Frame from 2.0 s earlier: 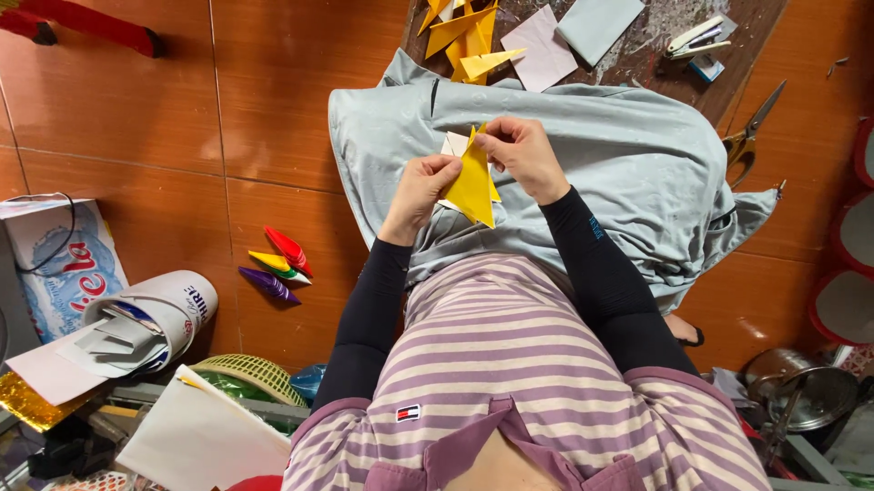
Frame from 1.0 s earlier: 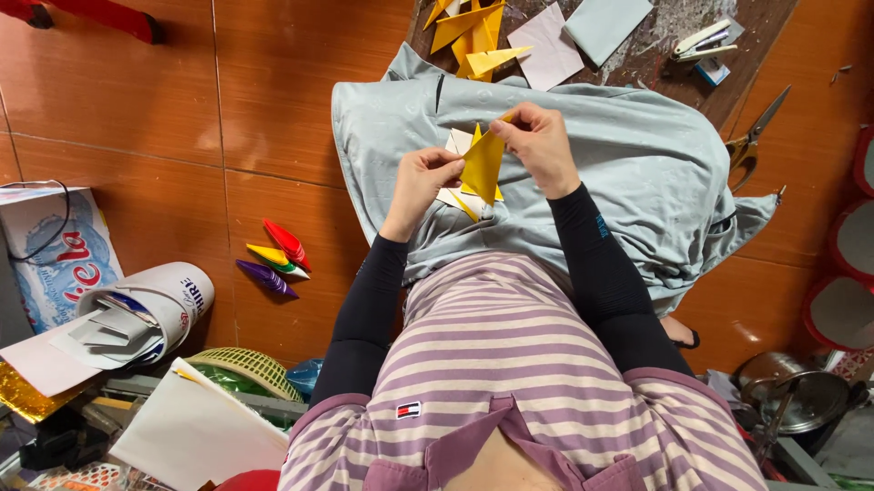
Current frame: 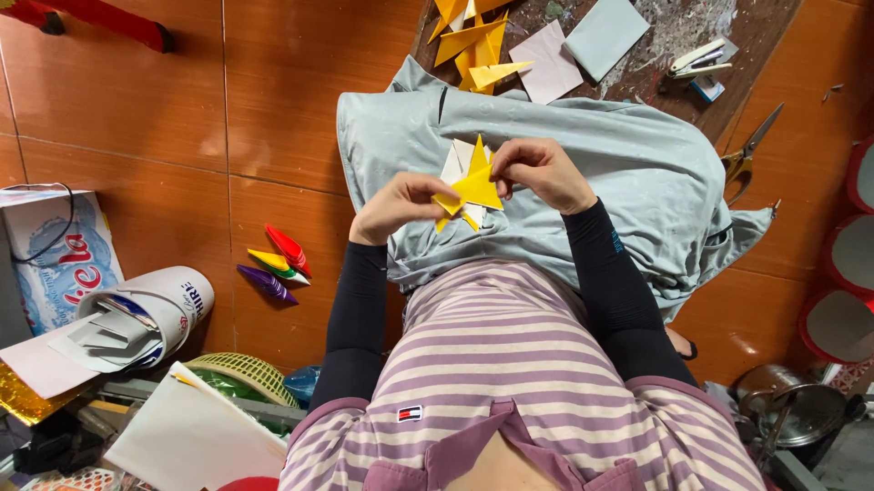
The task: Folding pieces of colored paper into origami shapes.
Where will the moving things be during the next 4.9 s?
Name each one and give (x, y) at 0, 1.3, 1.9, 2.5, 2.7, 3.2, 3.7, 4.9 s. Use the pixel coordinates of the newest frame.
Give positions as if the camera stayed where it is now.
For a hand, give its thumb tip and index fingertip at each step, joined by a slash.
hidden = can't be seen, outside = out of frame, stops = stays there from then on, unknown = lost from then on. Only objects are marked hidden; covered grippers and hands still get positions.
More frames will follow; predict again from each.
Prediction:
yellow folded paper piece: (467, 187) (479, 162) (472, 171) (522, 117) (512, 65) (485, 83) stops
yellow folded paper piece: (482, 164) (482, 164) (482, 164) (398, 270) (393, 272) (401, 248) (381, 242) (356, 220)
left hand: (443, 206)/(456, 190) (478, 172)/(481, 186) (470, 173)/(473, 167) (462, 186)/(464, 188) (463, 168)/(465, 171) (467, 166)/(468, 160) (459, 162)/(454, 143) (448, 159)/(456, 150)
right hand: (502, 171)/(496, 173) (492, 145)/(486, 151) (475, 161)/(477, 169) (560, 84)/(558, 98) (544, 72)/(540, 71) (481, 183)/(486, 164) (493, 171)/(495, 178) (492, 181)/(492, 184)

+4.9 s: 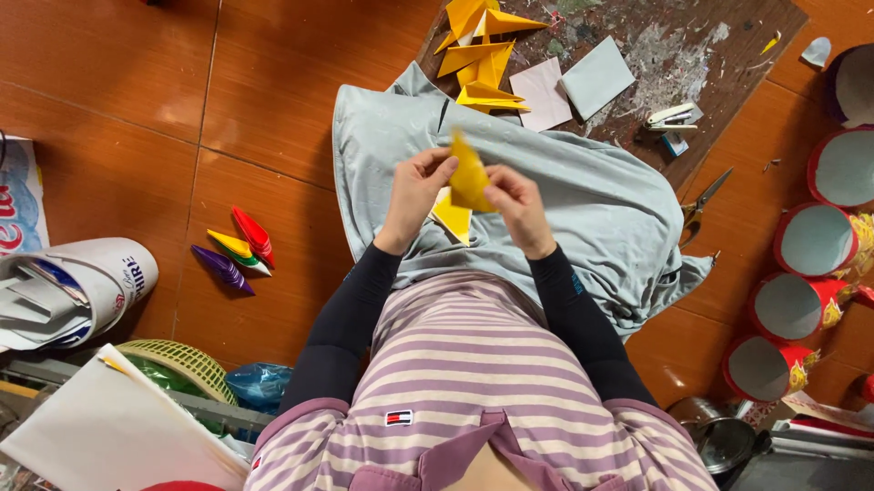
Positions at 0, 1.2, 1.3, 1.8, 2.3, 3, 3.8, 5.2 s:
yellow folded paper piece: (467, 177) (454, 191) (452, 194) (457, 211) (463, 198) (473, 187) (460, 205) (485, 84)
left hand: (452, 161)/(459, 153) (444, 180)/(449, 158) (446, 192)/(453, 162) (444, 224)/(468, 200) (469, 193)/(474, 207) (472, 191)/(470, 207) (466, 185)/(465, 185) (450, 189)/(452, 177)
right hand: (492, 189)/(491, 191) (487, 181)/(491, 176) (486, 183)/(489, 177) (494, 201)/(482, 205) (477, 187)/(469, 173) (488, 167)/(482, 169) (472, 173)/(471, 178) (465, 210)/(471, 218)

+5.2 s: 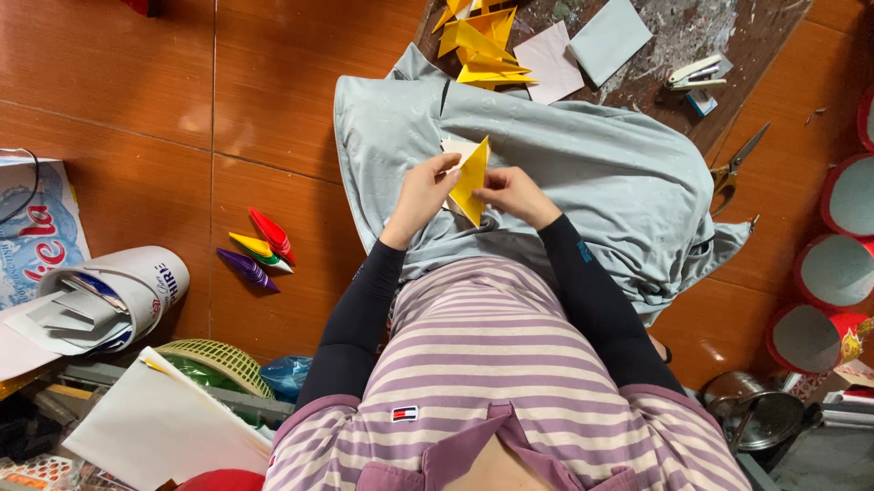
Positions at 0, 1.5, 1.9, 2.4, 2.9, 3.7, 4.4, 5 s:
yellow folded paper piece: (471, 180) (468, 168) (468, 173) (567, 130) (530, 98) (462, 194) (460, 210) (458, 173)
yellow folded paper piece: hidden hidden hidden hidden (549, 182) (553, 207) stops
left hand: (456, 171)/(459, 159) (452, 157)/(464, 154) (451, 159)/(462, 154) (446, 169)/(445, 169) (491, 167)/(487, 139) (432, 182)/(443, 172) (465, 186)/(472, 181) (452, 154)/(456, 156)
right hand: (475, 192)/(481, 200) (466, 170)/(471, 151) (461, 170)/(472, 148) (597, 100)/(591, 103) (573, 112)/(574, 99) (516, 172)/(513, 165) (506, 189)/(497, 190) (464, 192)/(463, 204)

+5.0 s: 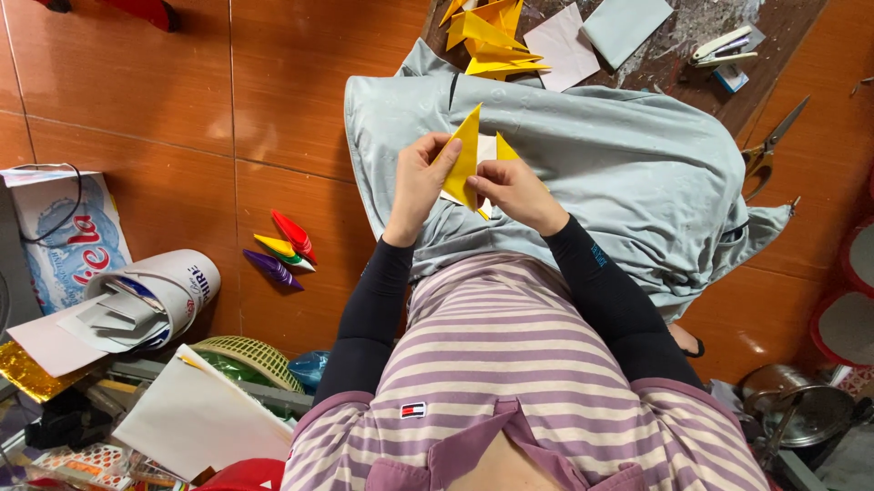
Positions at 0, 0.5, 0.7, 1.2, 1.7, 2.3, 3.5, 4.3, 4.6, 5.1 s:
yellow folded paper piece: (463, 161) (461, 162) (459, 165) (460, 176) (468, 190) (462, 196) (432, 146) (459, 139) (465, 148) (465, 156)
left hand: (456, 143)/(460, 144) (456, 142)/(459, 141) (455, 139)/(460, 133) (458, 143)/(463, 142) (471, 159)/(475, 160) (469, 161)/(472, 162) (424, 136)/(445, 119) (473, 115)/(480, 130) (485, 116)/(488, 133) (475, 124)/(486, 144)
right hand: (469, 180)/(469, 192) (466, 184)/(466, 193) (464, 187)/(466, 197) (471, 175)/(469, 168) (487, 142)/(484, 144) (478, 151)/(483, 158) (495, 107)/(485, 102) (491, 82)/(487, 86) (495, 86)/(486, 85) (504, 77)/(495, 78)

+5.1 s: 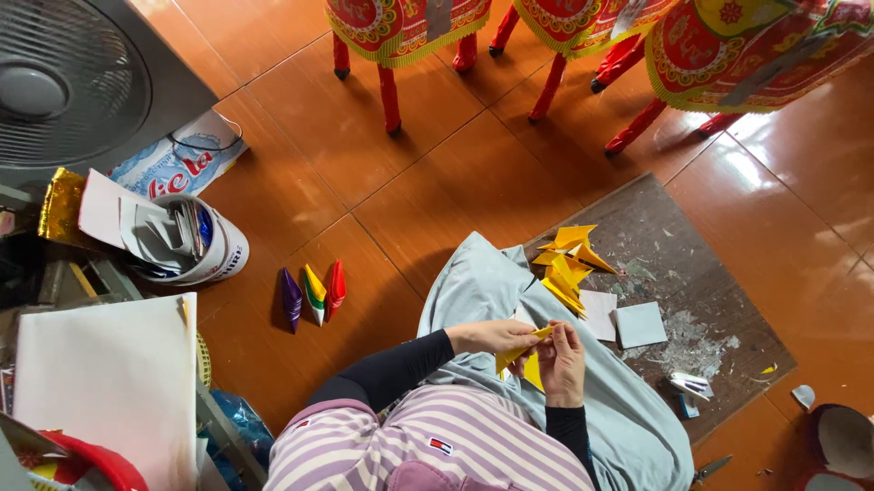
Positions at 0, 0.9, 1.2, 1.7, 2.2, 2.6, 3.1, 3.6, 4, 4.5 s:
yellow folded paper piece: (522, 349) (517, 340) (505, 353) (571, 273) stops
yellow folded paper piece: (533, 371) (533, 371) (533, 371) (533, 371) (534, 350) (528, 354) (530, 356) (546, 338) (554, 333) (566, 341)
left hand: (537, 336)/(531, 354) (518, 337)/(519, 349) (511, 341)/(508, 340) (498, 339)/(495, 340) (515, 342)/(519, 336) (519, 344)/(517, 343) (514, 345)/(515, 342) (503, 322)/(510, 313) (505, 329)/(519, 332) (515, 359)/(514, 369)
right hand: (561, 326)/(555, 322) (526, 327)/(524, 333) (522, 335)/(520, 343) (560, 325)/(556, 331) (533, 351)/(533, 356) (533, 341)/(529, 344) (532, 343)/(529, 345) (543, 346)/(539, 345) (542, 351)/(539, 345) (533, 358)/(525, 352)

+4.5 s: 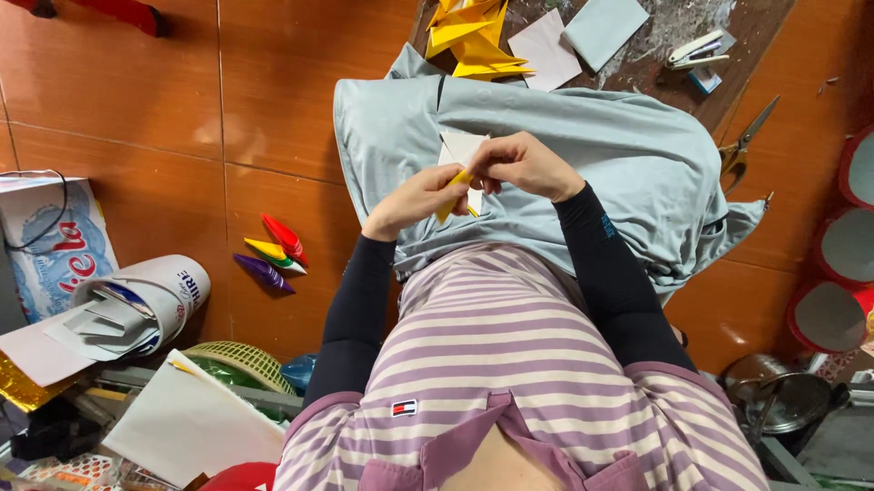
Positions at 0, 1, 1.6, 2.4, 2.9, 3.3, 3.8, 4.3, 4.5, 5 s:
yellow folded paper piece: (453, 194) (470, 160) (483, 152) (467, 35) stops
yellow paper triangle with white back: hidden hidden hidden (468, 175) (468, 178) (465, 179) (456, 164) (474, 146) (489, 141) (476, 160)
white-backed folded paper triangle: hidden hidden hidden hidden hidden hidden (450, 167) (441, 165) (446, 186) (455, 196)
left hand: (467, 186)/(475, 193) (464, 164)/(463, 186) (466, 167)/(463, 160) (440, 175)/(441, 177) (465, 179)/(459, 159) (453, 170)/(450, 167) (439, 155)/(438, 153) (424, 152)/(421, 147) (432, 171)/(431, 167) (458, 154)/(459, 148)
right hand: (481, 172)/(471, 173) (477, 135)/(474, 141) (463, 150)/(466, 154) (516, 79)/(510, 77) (473, 176)/(482, 187) (478, 169)/(484, 159) (470, 166)/(462, 160) (484, 153)/(484, 155) (502, 143)/(500, 144) (483, 165)/(494, 168)

